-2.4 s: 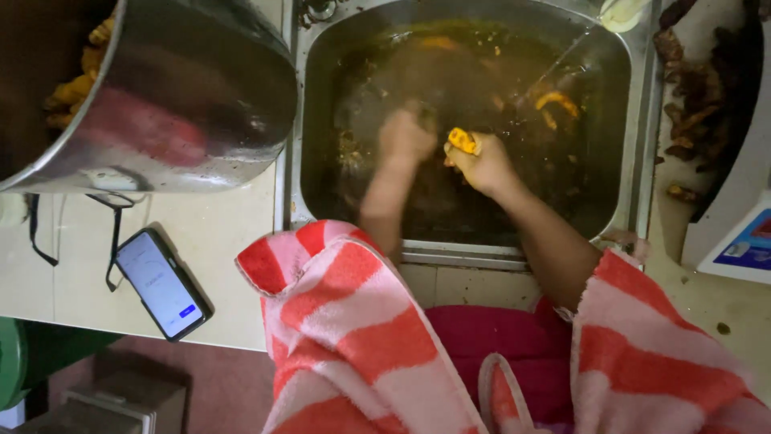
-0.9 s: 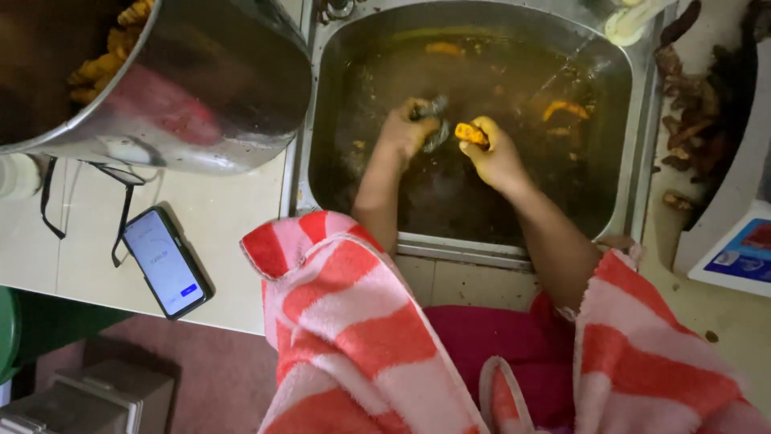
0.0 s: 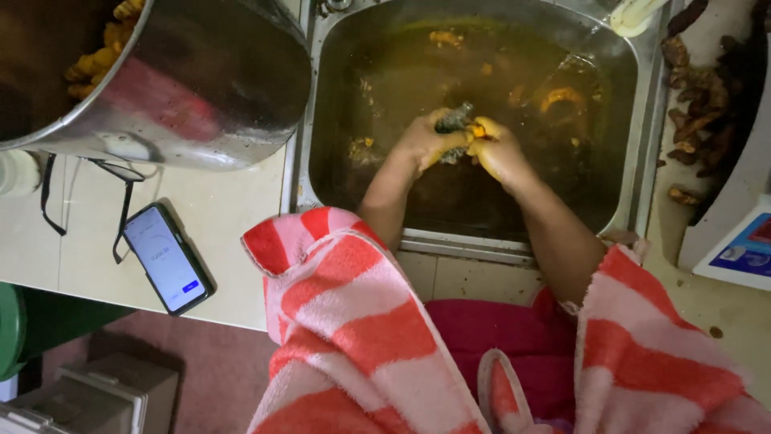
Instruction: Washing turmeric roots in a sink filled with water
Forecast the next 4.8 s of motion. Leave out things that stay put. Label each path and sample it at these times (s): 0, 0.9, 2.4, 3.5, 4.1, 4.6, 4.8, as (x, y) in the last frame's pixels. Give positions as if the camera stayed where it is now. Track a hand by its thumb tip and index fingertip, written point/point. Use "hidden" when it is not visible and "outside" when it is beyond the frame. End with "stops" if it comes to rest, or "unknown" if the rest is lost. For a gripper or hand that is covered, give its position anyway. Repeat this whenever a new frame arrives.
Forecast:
orange turmeric root: (478, 130) (476, 142) hidden (462, 155) (467, 134) (487, 162) hidden
steel wool scrubber: (454, 130) (461, 130) (471, 128) (456, 125) (411, 106) (487, 114) (503, 121)
left hand: (471, 136)/(462, 118) (461, 140)/(463, 123) (473, 135)/(468, 122) (460, 131)/(457, 116) (424, 111)/(407, 93) (481, 125)/(473, 103) (502, 141)/(487, 117)
right hand: (466, 146)/(468, 122) (472, 151)/(468, 139) (461, 151)/(459, 139) (440, 165)/(455, 164) (464, 136)/(472, 123) (491, 115)/(490, 121) (504, 131)/(499, 131)

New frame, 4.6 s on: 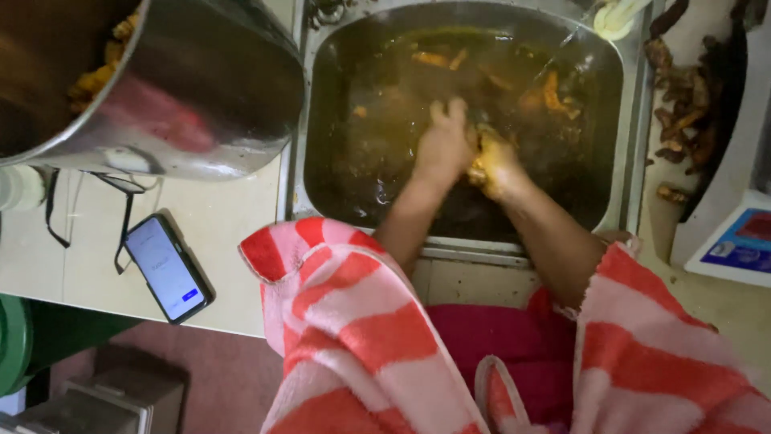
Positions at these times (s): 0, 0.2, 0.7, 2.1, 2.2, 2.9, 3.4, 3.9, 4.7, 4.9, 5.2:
orange turmeric root: (477, 169) hidden hidden (484, 154) (492, 170) (483, 146) (499, 137) (490, 138) (477, 140) (484, 139) (487, 137)
steel wool scrubber: (475, 122) (490, 128) (506, 138) (481, 108) (498, 120) (483, 125) (473, 129) (468, 114) (462, 92) (476, 108) (497, 130)
left hand: (469, 133)/(461, 112) (491, 147)/(475, 125) (504, 153)/(493, 138) (481, 110)/(466, 99) (496, 136)/(483, 119) (473, 103)/(453, 69) (476, 131)/(471, 115) (499, 144)/(498, 131) (463, 99)/(446, 86) (420, 126)/(401, 117) (502, 134)/(491, 126)
right hand: (479, 123)/(479, 129) (495, 138)/(490, 138) (491, 134)/(481, 141) (482, 118)/(466, 129) (486, 115)/(470, 127) (490, 110)/(474, 133) (500, 100)/(482, 114) (487, 114)/(479, 133) (479, 119)/(474, 129) (492, 123)/(483, 114) (487, 128)/(483, 121)

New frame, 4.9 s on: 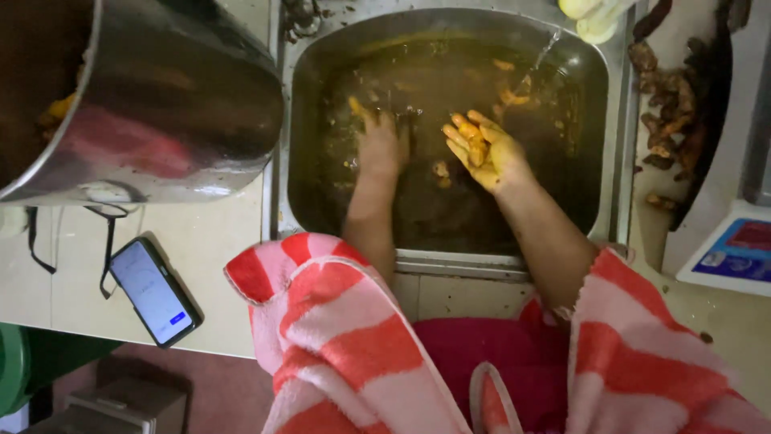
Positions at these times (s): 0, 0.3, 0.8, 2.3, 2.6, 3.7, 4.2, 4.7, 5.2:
orange turmeric root: (472, 140) (475, 139) (480, 138) (453, 145) (472, 166) (470, 175) (467, 175) (466, 144) (453, 157)
steel wool scrubber: (463, 109) (485, 131) (460, 146) (392, 118) (454, 130) (464, 127) (463, 136) (403, 125) hidden
left hand: (407, 129)/(388, 119) (490, 136)/(479, 127) (478, 127)/(459, 125) (401, 118)/(375, 101) (461, 140)/(441, 108) (470, 138)/(453, 127) (467, 147)/(451, 133) (414, 134)/(397, 126) (432, 130)/(427, 131)
right hand: (480, 124)/(470, 115) (476, 128)/(472, 121) (490, 111)/(489, 93) (456, 138)/(450, 135) (475, 123)/(465, 141) (465, 134)/(455, 149) (457, 149)/(457, 156) (473, 132)/(461, 149) (457, 143)/(451, 156)

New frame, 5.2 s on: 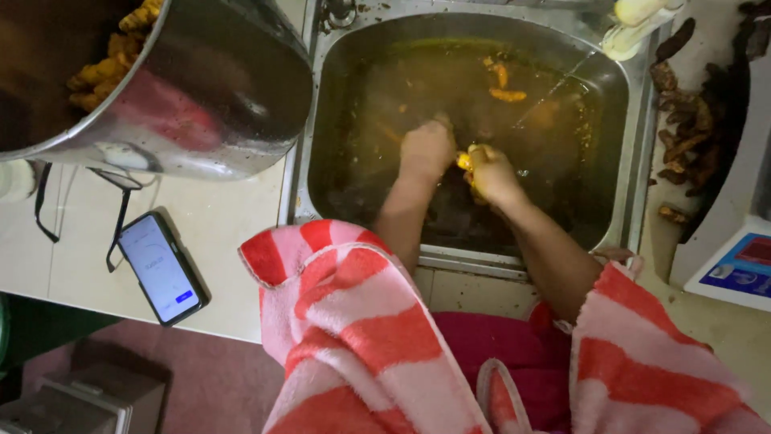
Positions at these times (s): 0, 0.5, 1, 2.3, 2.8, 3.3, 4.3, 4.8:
orange turmeric root: (465, 162) (471, 164) (462, 160) (473, 167) (469, 161) (474, 141) (464, 148) (460, 152)
steel wool scrubber: hidden hidden hidden (470, 125) (458, 118) (427, 131) (477, 134) (419, 114)
left hand: (446, 134)/(440, 134) (460, 135)/(454, 131) (432, 126)/(412, 110) (473, 132)/(463, 118) (462, 124)/(444, 108) (433, 142)/(427, 129) (483, 138)/(472, 122) (423, 116)/(402, 104)
right hand: (470, 148)/(463, 160) (478, 145)/(467, 160) (471, 146)/(462, 158) (469, 153)/(470, 138) (467, 137)/(466, 132) (468, 149)/(474, 131) (473, 143)/(470, 157) (453, 166)/(458, 148)

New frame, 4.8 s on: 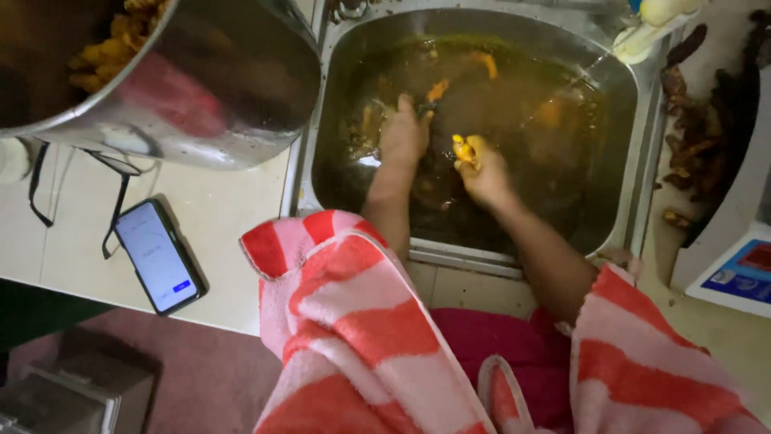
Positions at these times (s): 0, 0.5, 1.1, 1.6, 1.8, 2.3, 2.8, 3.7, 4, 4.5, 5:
orange turmeric root: (464, 149) (483, 146) (475, 134) (460, 147) (471, 140) (482, 134) (486, 137) (490, 141) (490, 154) (493, 166) (496, 144)
steel wool scrubber: (424, 110) (477, 127) (452, 133) (450, 125) (452, 135) (463, 136) (470, 150) (477, 155) (464, 153) (459, 162) hidden
left hand: (429, 113)/(408, 100) (472, 138)/(459, 129) (455, 108)/(455, 103) (450, 115)/(444, 119) (462, 112)/(456, 108) (483, 128)/(484, 113) (496, 143)/(493, 114) (489, 133)/(490, 126) (489, 124)/(496, 116) (493, 138)/(491, 140) (445, 151)/(442, 115)
right hand: (456, 164)/(462, 146) (472, 159)/(471, 143) (468, 143)/(472, 128) (453, 157)/(458, 136) (464, 148)/(467, 133) (474, 142)/(478, 131) (488, 145)/(487, 127) (480, 151)/(471, 144) (489, 156)/(488, 140) (484, 159)/(489, 97) (484, 160)/(494, 151)

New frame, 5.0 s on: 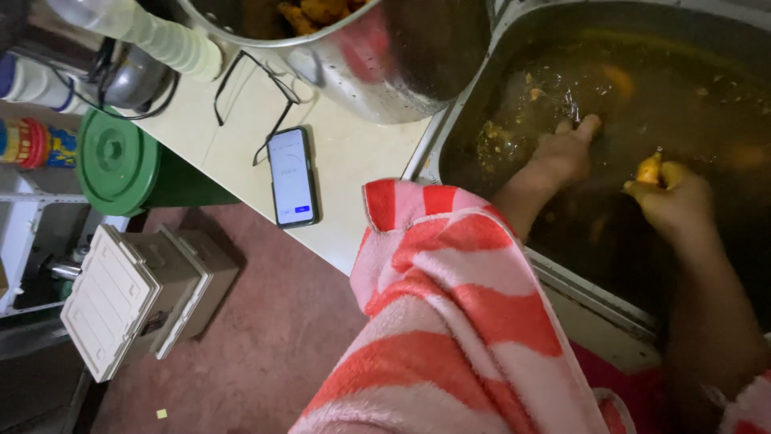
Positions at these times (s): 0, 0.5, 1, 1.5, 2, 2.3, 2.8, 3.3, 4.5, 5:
orange turmeric root: (649, 171) (625, 166) (621, 168) (623, 145) (635, 139) (643, 136) (659, 154) (649, 169) outside outside
steel wool scrubber: hidden hidden hidden (591, 98) (657, 117) (596, 104) (532, 151) (546, 175) (561, 179) (551, 182)
left hand: (585, 162)/(598, 122) (643, 121)/(629, 107) (663, 115)/(647, 111) (612, 99)/(583, 75) (668, 128)/(651, 112) (601, 112)/(586, 89) (546, 157)/(535, 140) (549, 189)/(546, 171) (563, 185)/(558, 171) (557, 186)/(555, 167)
right hand: (626, 185)/(643, 179) (609, 176)/(608, 178) (612, 184)/(606, 171) (615, 161)/(631, 141) (612, 172)/(612, 178) (640, 147)/(648, 139) (706, 156)/(669, 157) (686, 163)/(650, 175) outside (607, 183)/(632, 172)

